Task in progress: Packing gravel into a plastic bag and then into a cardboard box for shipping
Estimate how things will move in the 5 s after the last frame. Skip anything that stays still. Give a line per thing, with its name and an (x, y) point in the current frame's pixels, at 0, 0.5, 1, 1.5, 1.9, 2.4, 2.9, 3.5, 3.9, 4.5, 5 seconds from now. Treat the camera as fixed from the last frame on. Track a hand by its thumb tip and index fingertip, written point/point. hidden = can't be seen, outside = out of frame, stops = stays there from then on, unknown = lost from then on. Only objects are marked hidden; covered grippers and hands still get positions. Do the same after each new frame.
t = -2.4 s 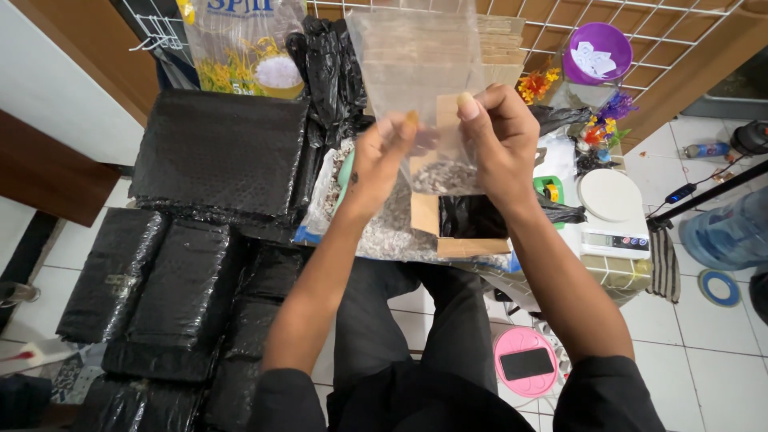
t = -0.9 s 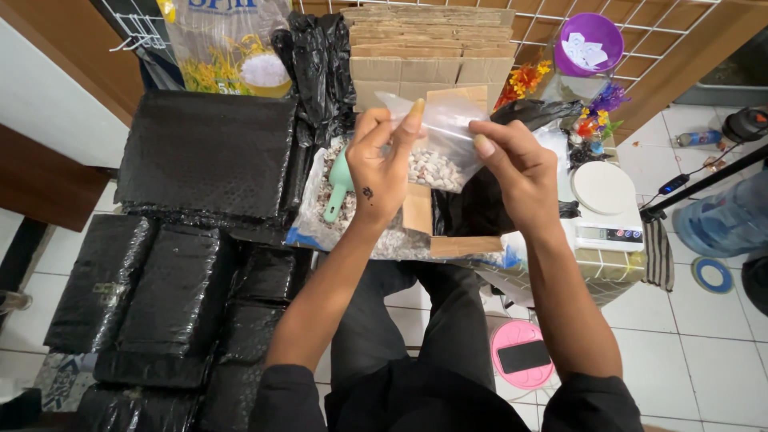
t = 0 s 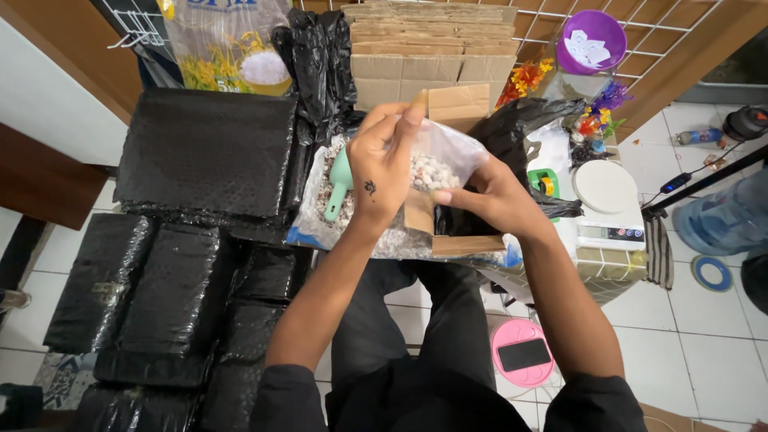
clear plastic bag of gravel: (442, 158) (435, 164) (433, 162) (436, 164) (425, 165) (428, 152) (431, 152) (433, 160) (435, 163) (438, 158) (454, 163)
left hand: (421, 114)/(429, 129) (409, 132)/(413, 127) (411, 142)/(414, 126) (418, 159)/(413, 126) (404, 156)/(404, 131) (416, 166)/(406, 126) (451, 228)/(408, 128) (409, 172)/(406, 134) (411, 188)/(412, 130) (424, 175)/(412, 134) (437, 148)/(431, 123)
right hand: (440, 201)/(442, 159) (466, 143)/(474, 120) (471, 153)/(480, 125) (472, 165)/(475, 135) (477, 195)/(460, 143) (463, 161)/(458, 164) (472, 150)/(466, 160) (474, 156)/(467, 161) (479, 159)/(470, 165) (481, 165)/(474, 163) (495, 177)/(512, 130)

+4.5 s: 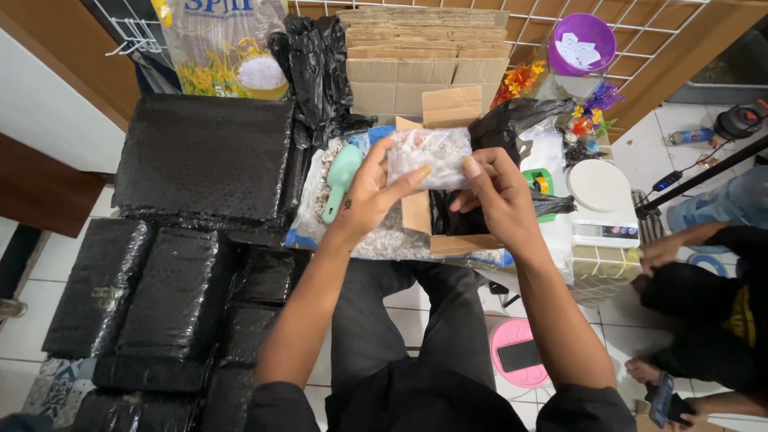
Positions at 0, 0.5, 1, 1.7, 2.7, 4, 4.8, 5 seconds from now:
clear plastic bag of gravel: (430, 158) (446, 162) (514, 170) (580, 160) (551, 161) (529, 156) (559, 143) (552, 178)
black plastic carrier bag: (498, 132) (498, 132) (498, 132) (512, 168) (510, 156) (491, 157) (577, 134) (575, 147)
left hand: (417, 175)/(404, 135) (428, 148)/(422, 124) (518, 147)/(515, 130) (514, 179)/(508, 151) (465, 159)/(484, 163) (454, 170)/(459, 117) (518, 161)/(565, 110) (507, 150)/(555, 96)
right hand: (472, 164)/(465, 163) (487, 176)/(502, 128) (513, 189)/(507, 140) (575, 166)/(575, 153) (553, 165)/(551, 151) (523, 156)/(526, 157) (558, 170)/(585, 170) (554, 158)/(561, 182)

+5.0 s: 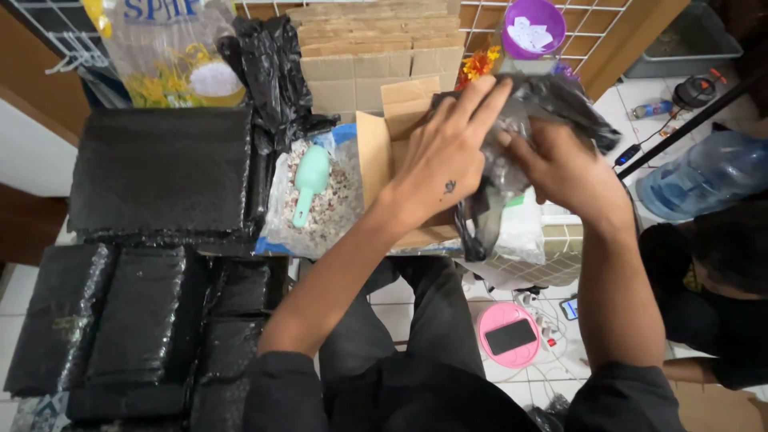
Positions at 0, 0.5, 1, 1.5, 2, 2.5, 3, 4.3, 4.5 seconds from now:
black plastic carrier bag: (522, 130) (481, 116) (517, 153) (489, 156) (479, 161) (463, 139) (438, 144) (370, 103) (370, 104)
left hand: (463, 137)/(502, 80) (517, 190)/(571, 151) (472, 131)/(455, 72) (432, 190)/(433, 136) (427, 198)/(418, 148) (409, 177)/(403, 156) (376, 171)/(380, 161) (325, 172)/(336, 144) (323, 169)/(343, 143)
right hand: (508, 142)/(518, 165) (510, 125)/(508, 125) (499, 154)/(498, 145) (505, 181)/(502, 162) (502, 200)/(493, 172) (474, 161)/(455, 115) (460, 171)/(428, 116) outside outside

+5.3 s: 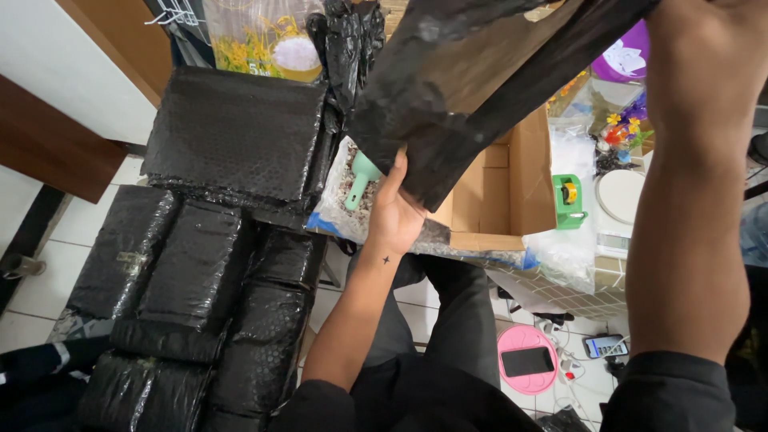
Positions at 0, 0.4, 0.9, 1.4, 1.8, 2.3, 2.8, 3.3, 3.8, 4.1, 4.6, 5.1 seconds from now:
black plastic carrier bag: (454, 102) (448, 102) (431, 105) (423, 85) (464, 93) (483, 90) (480, 99) (484, 101) (465, 120) (462, 149) (462, 138) (466, 153)
left hand: (399, 157)/(412, 140) (408, 156)/(414, 134) (395, 153)/(404, 136) (403, 138)/(409, 118) (413, 136)/(413, 124) (384, 129)/(409, 116) (406, 155)/(428, 144) (408, 132)/(431, 124) (496, 154)/(491, 118) (506, 119)/(491, 99) (480, 52)/(497, 45) (485, 52)/(509, 49)
right hand: (616, 5)/outside (601, 21)/outside (627, 54)/outside (471, 169)/(474, 122) (466, 142)/(461, 138) (491, 149)/(474, 140) (480, 156)/(461, 137) (483, 158)/(471, 135) (468, 187)/(460, 169) (461, 185)/(453, 173) (461, 205)/(454, 166) (459, 224)/(453, 200)

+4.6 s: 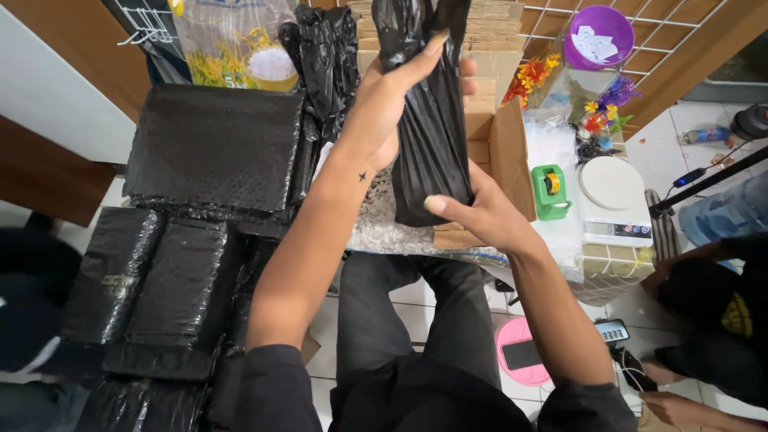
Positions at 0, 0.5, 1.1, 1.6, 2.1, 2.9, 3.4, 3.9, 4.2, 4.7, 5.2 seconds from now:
black plastic carrier bag: (430, 138) (435, 152) (469, 171) (469, 161) (460, 161) (463, 129) (447, 139) (461, 143) (468, 152) (478, 157) (471, 172)
small open cardboard box: (469, 174) (469, 174) (469, 174) (469, 174) (469, 174) (469, 174) (469, 174) (469, 174) (465, 170) (484, 170) (482, 173)
left hand: (434, 51)/(452, 43) (441, 51)/(465, 47) (450, 130)/(426, 77) (417, 172)/(443, 97) (436, 230)/(455, 183) (445, 186)/(449, 190) (414, 155)/(420, 151) (414, 157)/(406, 135) (429, 200)/(422, 180) (449, 201)/(441, 175) (445, 200)/(439, 180)
right hand: (436, 204)/(428, 165) (436, 223)/(430, 199) (474, 191)/(465, 158) (471, 166)/(465, 150) (462, 159)/(457, 150) (447, 128)/(445, 121) (433, 180)/(428, 140) (457, 170)/(470, 176) (472, 178)/(478, 179) (478, 182)/(481, 189) (477, 205)/(478, 209)

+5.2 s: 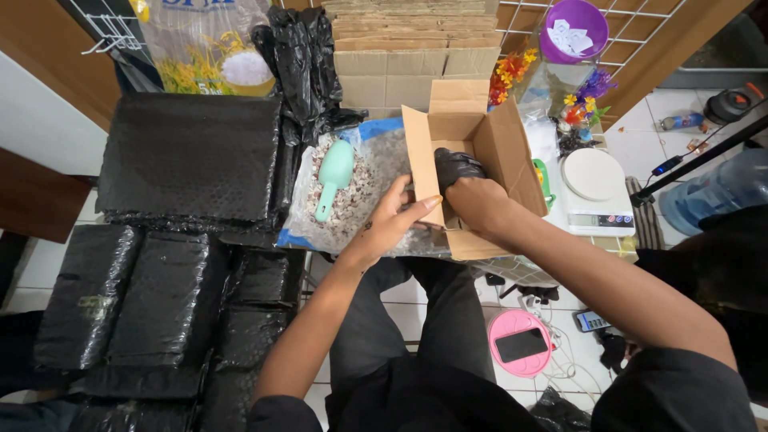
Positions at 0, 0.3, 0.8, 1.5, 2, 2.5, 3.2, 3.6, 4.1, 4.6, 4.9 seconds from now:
black plastic carrier bag: (458, 170) (458, 168) (460, 182) stops
small white paper slip: hidden hidden hidden hidden hidden hidden hidden (576, 25) (567, 24) (476, 104) (464, 131)
left hand: (434, 201)/(426, 181) (433, 202)/(424, 180) (433, 204)/(426, 180) (432, 203)/(422, 178) (425, 206)/(402, 173) (427, 200)/(401, 154) (392, 199)/(379, 166) (385, 204)/(378, 176) (393, 204)/(387, 173) (395, 213)/(387, 177) (401, 210)/(392, 177)
right hand: (466, 204)/(467, 207) (468, 199)/(464, 196) (447, 165)/(455, 150) (439, 189)/(442, 156) (456, 154)/(455, 134) (592, 47)/(589, 43) (572, 42)/(564, 33) (588, 18)/(576, 8) (572, 29)/(574, 23) (480, 109)/(472, 80) (466, 138)/(452, 126)

